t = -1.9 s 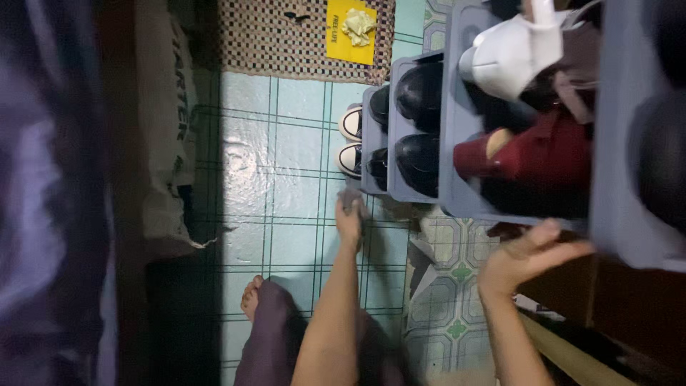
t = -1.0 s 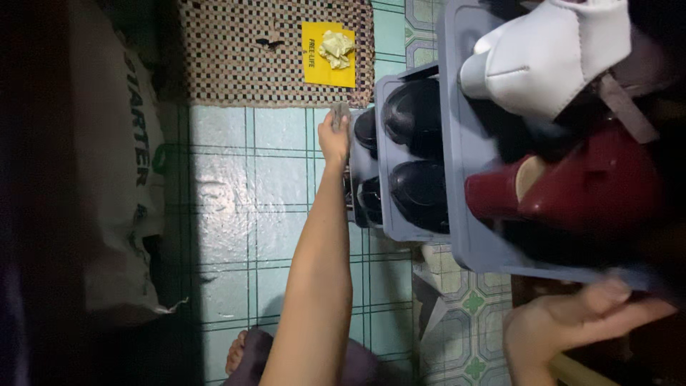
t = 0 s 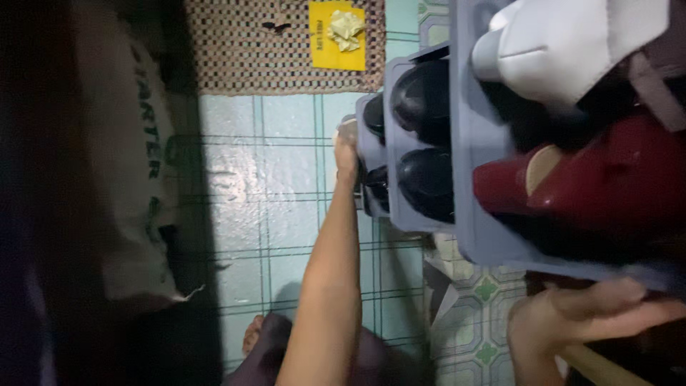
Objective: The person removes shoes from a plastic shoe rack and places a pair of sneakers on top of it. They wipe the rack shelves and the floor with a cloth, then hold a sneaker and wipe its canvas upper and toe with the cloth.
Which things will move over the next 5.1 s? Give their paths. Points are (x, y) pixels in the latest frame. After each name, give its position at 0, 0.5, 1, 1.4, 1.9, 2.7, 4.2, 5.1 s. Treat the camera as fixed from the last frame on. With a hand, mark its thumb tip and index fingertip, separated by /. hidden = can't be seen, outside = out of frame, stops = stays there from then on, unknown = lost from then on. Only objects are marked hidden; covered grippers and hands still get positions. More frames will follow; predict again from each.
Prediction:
grey cleaning cloth: (347, 131) (347, 189) (367, 147) (365, 173) (380, 152) (371, 155) hidden (363, 116)
left hand: (354, 121)/(353, 107) (362, 185)/(346, 175) (364, 161)/(372, 137) (370, 169)/(376, 157) (376, 155)/(386, 144) (361, 167)/(371, 148) (383, 167)/(389, 141) (369, 125)/(362, 115)
right hand: (612, 285)/(685, 283) (593, 286)/(661, 282) (611, 280)/(684, 284) (598, 275)/(679, 277) (608, 289)/(681, 284) (386, 281)/(383, 270) (357, 170)/(355, 138) (391, 155)/(396, 131)

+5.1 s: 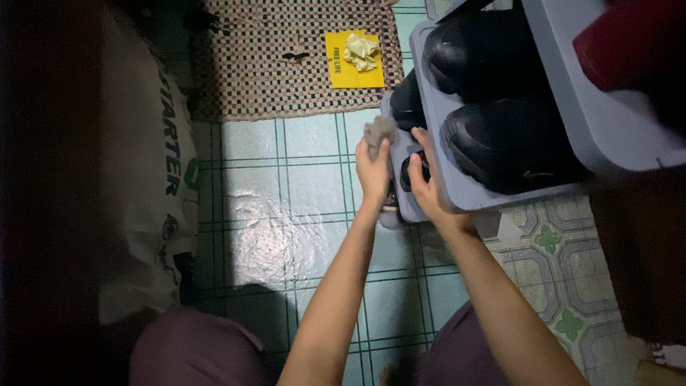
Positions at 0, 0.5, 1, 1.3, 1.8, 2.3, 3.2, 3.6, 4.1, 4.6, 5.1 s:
grey cleaning cloth: (378, 133) (394, 207) (373, 107) (376, 83) (382, 197) (369, 137) (349, 188) (341, 186) (389, 231) (398, 236) (403, 239)
pair of black canvas sneakers with white toes: (390, 197) (390, 197) (390, 197) (390, 197) (390, 197) (390, 197) (390, 197) (390, 197) (369, 168) stops
left hand: (386, 140)/(377, 133) (403, 216)/(389, 204) (376, 109)/(376, 99) (383, 76)/(381, 66) (389, 199)/(392, 197) (378, 134)/(379, 129) (328, 174)/(349, 165) (314, 155)/(333, 170) (414, 169)/(416, 148) (440, 159)/(446, 139) (458, 157)/(466, 140)
right hand: (413, 158)/(416, 130) (412, 150)/(413, 127) (409, 156)/(412, 132) (410, 158)/(411, 132) (409, 155)/(408, 132) (407, 158)/(406, 136) (371, 180)/(362, 141) (345, 201)/(340, 161) (380, 234)/(389, 211) (388, 240)/(400, 217) (392, 243)/(401, 227)

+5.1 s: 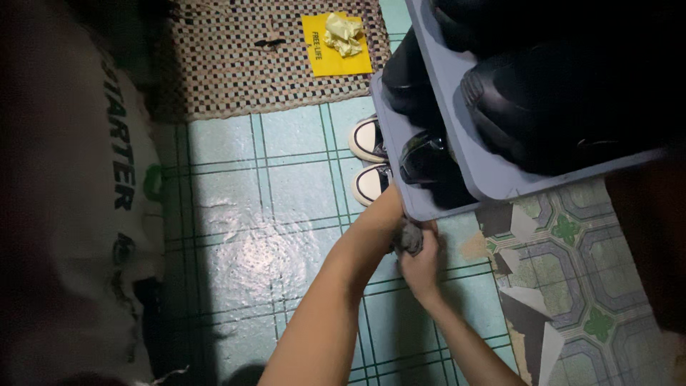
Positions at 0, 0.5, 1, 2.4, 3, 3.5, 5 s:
grey cleaning cloth: (409, 237) (392, 230) (389, 188) (370, 151) (385, 172) (398, 189) (389, 174)
pair of black canvas sneakers with white toes: (371, 160) (349, 179) (284, 175) (280, 196) stops
left hand: (465, 141)/(472, 122) (384, 173)/(387, 164) (306, 164)/(307, 154) (299, 195)/(307, 181) stops
right hand: (398, 243)/(407, 223) (397, 244)/(399, 219) (379, 182)/(392, 172) (372, 163)/(359, 151) (397, 171)/(400, 165) (390, 194)/(395, 170) (380, 186)/(373, 161)

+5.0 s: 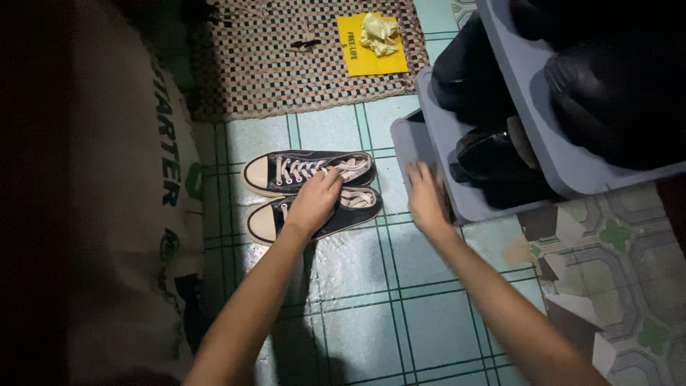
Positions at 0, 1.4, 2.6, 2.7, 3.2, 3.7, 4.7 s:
grey cleaning cloth: (422, 175) (419, 143) (404, 155) (394, 172) (398, 164) (402, 155) (407, 178)
left hand: (331, 195)/(338, 182) (330, 204)/(342, 182) (340, 195)/(347, 165) (339, 193)/(347, 163) (338, 193)/(347, 166) (339, 192)/(344, 174) (339, 185)/(346, 167)
right hand: (413, 187)/(405, 162) (412, 139)/(423, 125) (405, 170)/(396, 156) (401, 182)/(389, 169) (438, 177)/(437, 165) (403, 169)/(394, 156) (405, 191)/(398, 176)

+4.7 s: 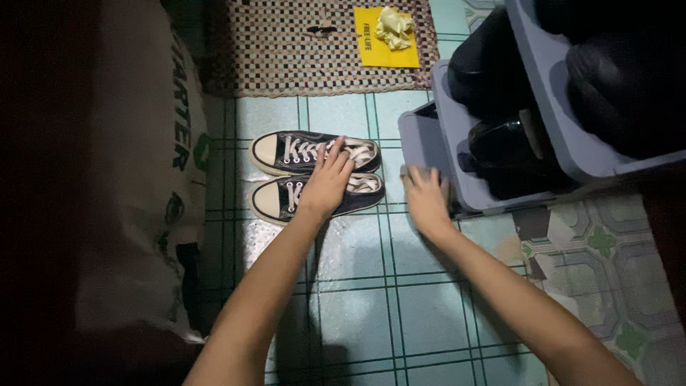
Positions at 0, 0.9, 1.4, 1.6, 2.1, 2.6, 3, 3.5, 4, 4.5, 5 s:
grey cleaning cloth: (411, 174) (412, 208) (409, 179) (396, 214) (412, 229) (421, 242) (422, 226) (403, 204) (412, 208) (425, 204) (392, 181)
pair of black canvas sneakers with white toes: (318, 177) (318, 177) (317, 180) (315, 179) (378, 157) (393, 158) (395, 155) (404, 155) (424, 155) stops
left hand: (344, 174)/(353, 157) (341, 174)/(350, 156) (337, 170)/(345, 152) (330, 166)/(343, 152) (406, 157)/(411, 147) (414, 117)/(448, 109) (466, 139)/(457, 112) (376, 136)/(354, 118) (416, 144)/(397, 122) (419, 127)/(399, 113) (346, 158)/(366, 150)
right hand: (408, 186)/(402, 171) (410, 211)/(411, 213) (411, 190)/(403, 177) (408, 213)/(401, 205) (426, 230)/(421, 226) (436, 245)/(431, 241) (415, 224)/(420, 207) (413, 219)/(404, 171) (423, 225)/(424, 175) (434, 218)/(433, 176) (401, 161)/(410, 143)

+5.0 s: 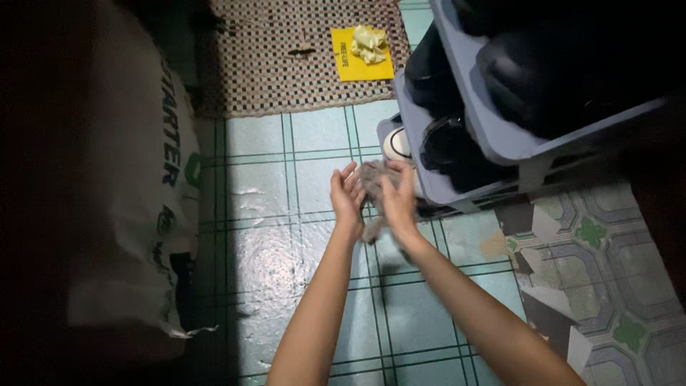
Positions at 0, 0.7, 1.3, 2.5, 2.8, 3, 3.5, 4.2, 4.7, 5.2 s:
grey cleaning cloth: (374, 188) (441, 188) (433, 190) (429, 183) (447, 209) (399, 214) (408, 206) (405, 200) (366, 199) (413, 187)
left hand: (334, 170)/(354, 161) (403, 182)/(414, 183) (418, 186)/(418, 175) (414, 183)/(414, 173) (413, 182)/(415, 177) (383, 192)/(408, 191) (386, 204)/(404, 191) (338, 223)/(341, 213) (368, 220)/(355, 208) (425, 184)/(405, 174)
right hand: (381, 168)/(388, 151) (441, 213)/(452, 175) (437, 212)/(445, 201) (433, 212)/(430, 176) (455, 223)/(444, 215) (410, 209)/(409, 187) (412, 232)/(413, 192) (425, 221)/(418, 188) (386, 209)/(380, 195) (484, 193)/(478, 175)

